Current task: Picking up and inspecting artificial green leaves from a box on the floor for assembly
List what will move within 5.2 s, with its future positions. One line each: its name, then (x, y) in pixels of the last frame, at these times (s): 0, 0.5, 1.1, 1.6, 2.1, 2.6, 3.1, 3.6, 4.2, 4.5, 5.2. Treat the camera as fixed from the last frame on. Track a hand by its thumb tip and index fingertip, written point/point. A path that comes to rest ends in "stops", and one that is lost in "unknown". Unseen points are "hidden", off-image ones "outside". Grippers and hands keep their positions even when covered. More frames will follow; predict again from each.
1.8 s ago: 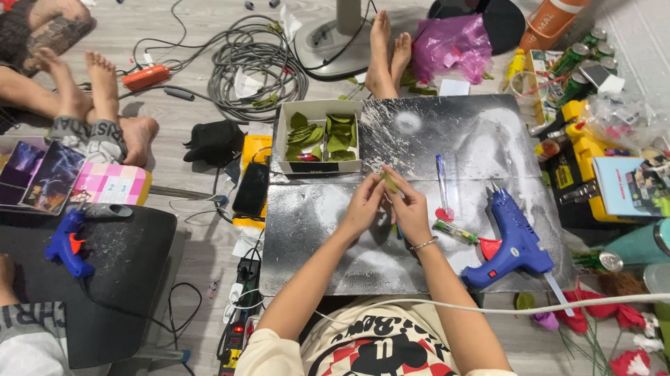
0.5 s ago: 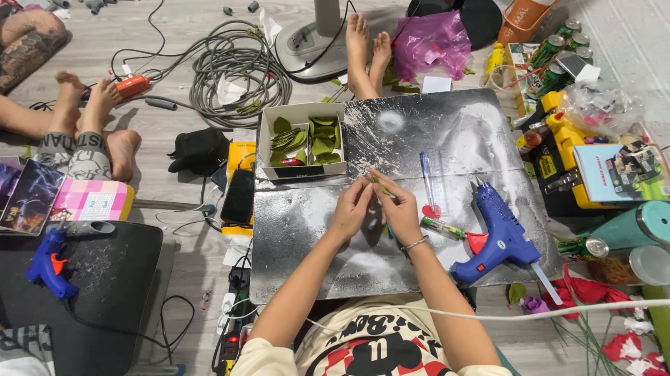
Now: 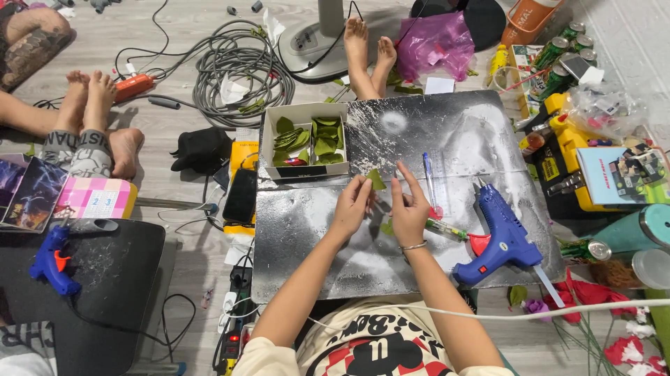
green artificial leaf: (375, 180) (329, 149) hidden hidden hidden hidden hidden hidden hidden hidden hidden
left hand: (367, 182)/(373, 193) (329, 155)/(335, 160) (275, 117)/(274, 115) (294, 137)/(295, 136) (301, 145)/(300, 136) (296, 141)/(296, 133) (297, 130)/(298, 130) (297, 133)/(300, 131) (299, 132)/(297, 131) (292, 135)/(294, 124) (360, 178)/(359, 169)
right hand: (395, 181)/(400, 162) (399, 179)/(398, 165) (391, 182)/(389, 171) (386, 183)/(384, 174) (386, 185)/(382, 175) (386, 184)/(382, 176) (385, 185)/(382, 177) (384, 186)/(380, 178) (384, 186)/(379, 179) (382, 187)/(378, 179) (381, 189)/(380, 169)

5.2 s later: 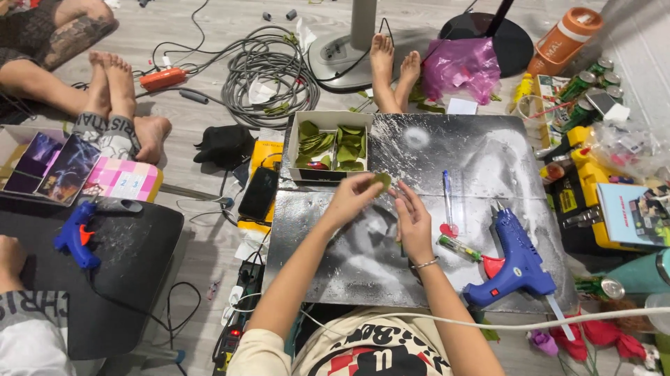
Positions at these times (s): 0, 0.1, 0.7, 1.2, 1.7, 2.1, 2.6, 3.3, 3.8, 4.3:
green artificial leaf: (382, 181) (380, 190) (382, 198) stops
left hand: (381, 188)/(379, 180) (382, 198)/(384, 190) (383, 207)/(372, 197) (384, 208)/(377, 193) (386, 206)/(384, 185) (386, 207)/(385, 185) (385, 207)/(385, 184) (386, 209)/(385, 182) (384, 209)/(377, 181) (385, 208)/(377, 190)
right hand: (400, 201)/(401, 181) (399, 202)/(399, 182) (387, 206)/(382, 196) (384, 207)/(381, 196) (388, 207)/(384, 194) (389, 207)/(385, 196) (393, 201)/(394, 188) (393, 203)/(392, 194) (385, 208)/(381, 198) (392, 207)/(404, 183)

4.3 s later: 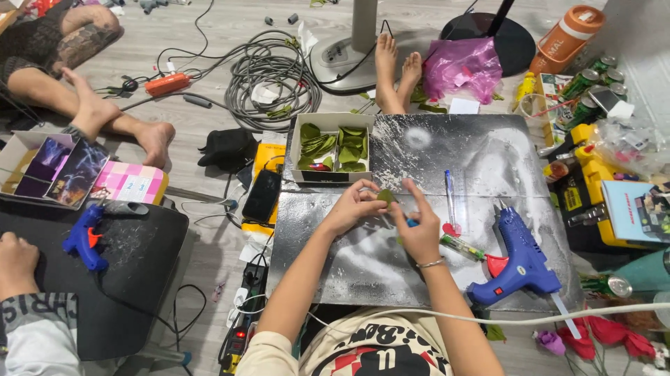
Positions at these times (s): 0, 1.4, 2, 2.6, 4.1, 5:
right hand: (393, 206)/(405, 182) (386, 207)/(383, 196) (399, 204)/(403, 187) (387, 208)/(382, 195) (385, 210)/(382, 197) (394, 205)/(402, 185)

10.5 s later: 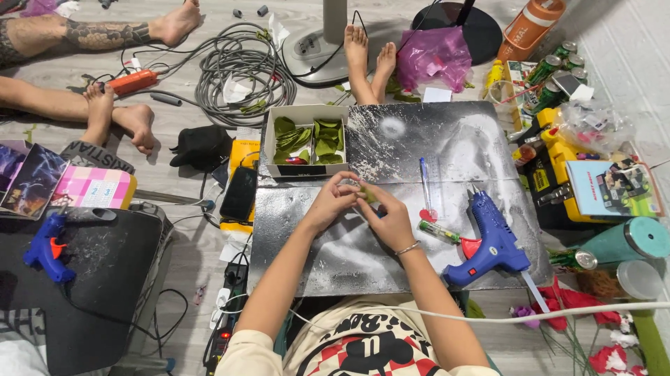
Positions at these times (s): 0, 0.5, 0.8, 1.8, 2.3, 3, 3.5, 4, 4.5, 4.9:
right hand: (357, 203)/(361, 183) (379, 191)/(379, 182) (362, 199)/(358, 184) (368, 198)/(364, 185) (367, 198)/(364, 186) (365, 201)/(359, 189) stops

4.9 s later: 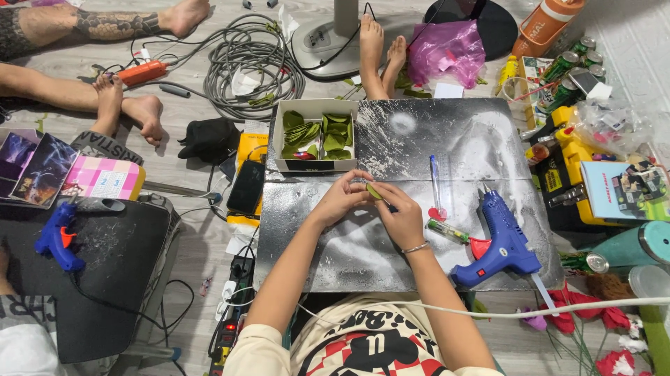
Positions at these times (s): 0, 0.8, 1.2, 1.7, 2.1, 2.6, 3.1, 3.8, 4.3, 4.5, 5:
left hand: (376, 196)/(374, 177) (377, 196)/(374, 177) (376, 196)/(374, 177) (377, 194)/(373, 175) (375, 191)/(368, 173) (376, 194)/(372, 176) (374, 194)/(368, 175) (374, 197)/(369, 173) (374, 196)/(371, 174) (374, 195)/(371, 175) (369, 190)/(362, 170)
right hand: (375, 198)/(369, 184) (375, 197)/(369, 185) (375, 196)/(370, 185) (378, 193)/(374, 182) (371, 196)/(378, 174) (375, 195)/(371, 183) (366, 199)/(365, 181) (374, 197)/(368, 184) (376, 197)/(368, 184) (376, 195)/(369, 184) (366, 199)/(370, 177)

